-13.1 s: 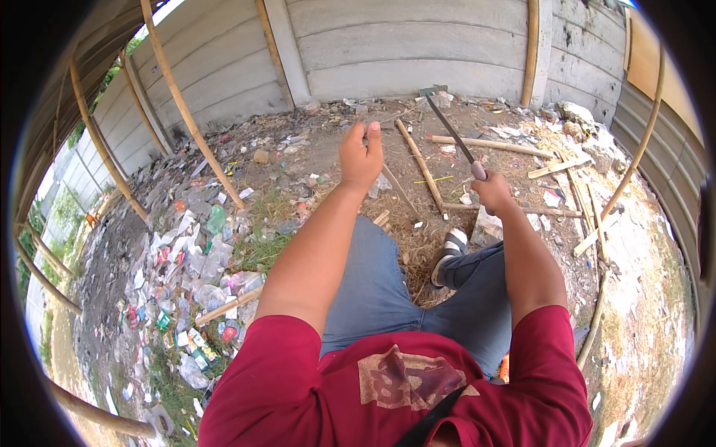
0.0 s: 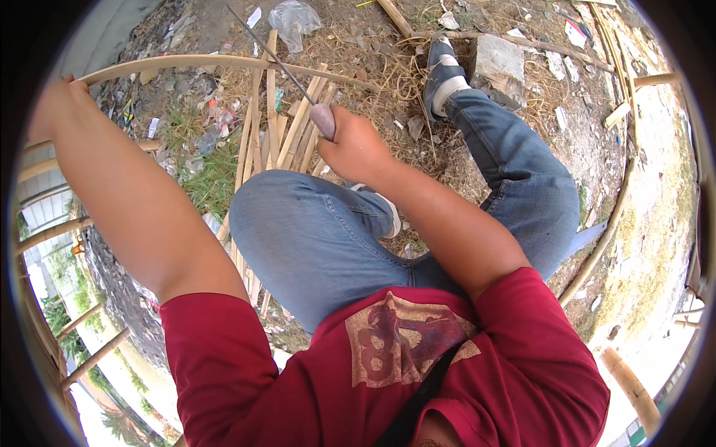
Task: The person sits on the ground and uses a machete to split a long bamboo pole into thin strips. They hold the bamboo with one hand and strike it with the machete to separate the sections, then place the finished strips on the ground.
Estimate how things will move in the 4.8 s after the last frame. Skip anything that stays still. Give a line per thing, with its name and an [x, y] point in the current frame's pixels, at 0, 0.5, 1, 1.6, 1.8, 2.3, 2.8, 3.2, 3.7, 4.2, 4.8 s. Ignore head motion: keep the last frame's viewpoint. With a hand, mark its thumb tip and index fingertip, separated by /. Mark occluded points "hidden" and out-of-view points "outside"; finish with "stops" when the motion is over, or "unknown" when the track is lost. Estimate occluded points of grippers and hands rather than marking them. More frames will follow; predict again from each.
machete: [296, 84] [368, 95] [383, 100] [338, 1] outside hidden outside [348, 7] [415, 7] [245, 67] [303, 109]
long bamboo strip: hidden hidden hidden [158, 133] [153, 194] [148, 168] [136, 91] [167, 77] [144, 119] [166, 96] [167, 106]
right hand: [327, 141]/[335, 130] [366, 140]/[376, 134] [378, 141]/[384, 137] [358, 59]/[372, 56] [386, 27]/[402, 32] outside [368, 12]/[377, 20] [364, 35]/[375, 40] [441, 53]/[450, 51] [267, 124]/[289, 117] [320, 151]/[327, 138]

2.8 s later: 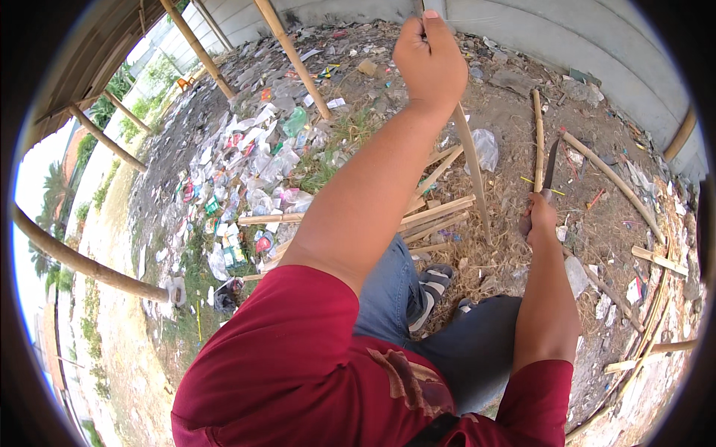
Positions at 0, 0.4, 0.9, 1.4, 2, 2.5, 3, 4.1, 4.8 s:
machete: [548, 179] [525, 182] [554, 213] [469, 168] [455, 212] [455, 208] [455, 224] [457, 210] [442, 185]
long bamboo strip: [465, 136] [491, 162] [442, 141] [435, 133] [416, 130] [411, 131] [406, 131] hidden [413, 139]
left hand: [432, 15]/[442, 36] [468, 15]/[468, 43] outside outside outside/[341, 7] [346, 9]/[341, 10] [332, 23]/[326, 16] unknown
right hand: [531, 195]/[530, 203] [519, 206]/[520, 213] [545, 249]/[550, 252] [450, 204]/[458, 212] [442, 243]/[448, 240] [438, 246]/[447, 243] [439, 250]/[446, 247] [436, 241]/[440, 240] [429, 235]/[436, 233]

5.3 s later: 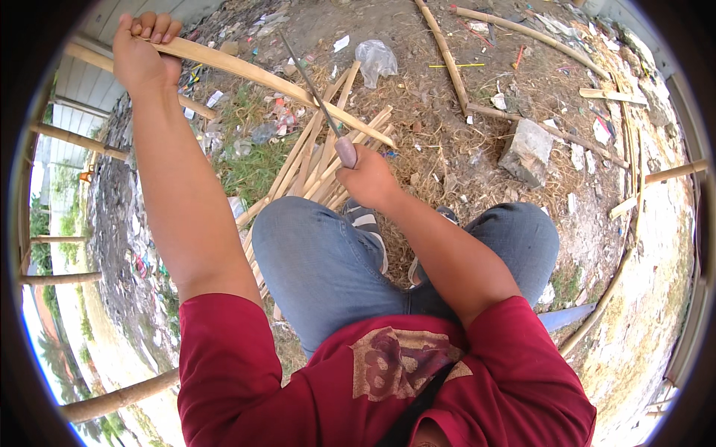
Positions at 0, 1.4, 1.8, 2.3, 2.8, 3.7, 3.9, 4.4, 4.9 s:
machete: [324, 110] [351, 107] [371, 115] [383, 130] [372, 132] outside outside outside [588, 13]
long bamboo strip: [271, 80] [273, 80] [282, 75] [286, 77] [284, 87] [283, 35] [321, 33] outside [438, 6]
left hand: [131, 16]/[136, 31] [116, 30]/[113, 58] [133, 16]/[121, 46] [132, 17]/[122, 40] [123, 30]/[115, 59] unknown
right hand: [344, 172]/[349, 161] [377, 155]/[379, 151] [383, 162]/[385, 161] [381, 169]/[384, 168] [376, 177]/[381, 169] [325, 68]/[340, 57] [343, 54]/[361, 51] outside outside

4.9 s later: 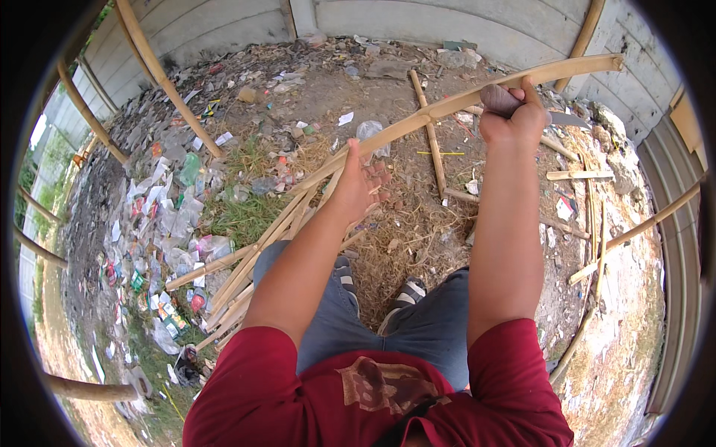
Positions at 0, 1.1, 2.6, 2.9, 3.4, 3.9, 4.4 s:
machete: [543, 114] [415, 208] [553, 252] [535, 258] [496, 254] [509, 252] [514, 256]
long bamboo strip: [436, 111] [268, 110] [490, 139] [514, 151] [503, 144] [487, 143] [480, 142]
left hand: [352, 143]/[376, 159] [269, 103]/[281, 96] [458, 71]/[481, 97] [501, 78]/[513, 103] [491, 71]/[502, 93] [472, 68]/[480, 87] [459, 69]/[470, 89]
right hand: [525, 79]/[521, 86] [402, 209]/[400, 222] [531, 283]/[532, 292] [518, 289]/[518, 296] [489, 285]/[488, 292] [487, 285]/[491, 289] [491, 286]/[496, 287]

